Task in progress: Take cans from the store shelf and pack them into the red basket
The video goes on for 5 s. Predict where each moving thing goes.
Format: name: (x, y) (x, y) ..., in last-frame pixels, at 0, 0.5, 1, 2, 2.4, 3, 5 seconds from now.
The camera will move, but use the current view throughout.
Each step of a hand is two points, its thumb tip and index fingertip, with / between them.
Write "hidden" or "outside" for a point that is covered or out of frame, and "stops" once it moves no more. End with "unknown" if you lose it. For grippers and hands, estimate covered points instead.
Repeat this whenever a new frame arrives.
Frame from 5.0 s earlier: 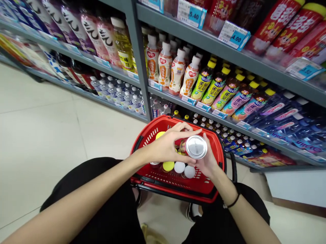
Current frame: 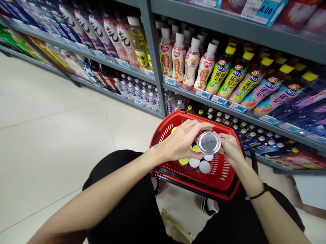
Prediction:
red can with yellow lid: (208, 143) (208, 144) (206, 141) (202, 134) (197, 125) (178, 138) (180, 133)
left hand: (205, 153)/(213, 128) (206, 154)/(212, 130) (204, 153)/(212, 127) (201, 142)/(203, 120) (195, 123)/(198, 122) (174, 147)/(178, 133) unknown
right hand: (212, 134)/(216, 140) (213, 133)/(211, 137) (217, 130)/(206, 136) (229, 127)/(214, 141) (233, 129)/(204, 129) (214, 142)/(209, 134) (203, 154)/(203, 153)

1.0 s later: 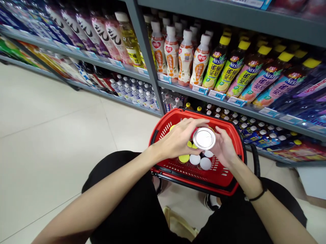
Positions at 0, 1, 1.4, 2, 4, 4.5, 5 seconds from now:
red can with yellow lid: (204, 138) (199, 131) (194, 122) (176, 136) (178, 131) stops
left hand: (202, 150)/(208, 123) (198, 140)/(200, 116) (191, 120)/(195, 119) (173, 145)/(176, 131) unknown
right hand: (214, 126)/(204, 133) (227, 122)/(212, 137) (231, 124)/(201, 126) (212, 138)/(207, 131) (203, 151)/(203, 150) (201, 149)/(202, 150) (207, 154)/(206, 155)

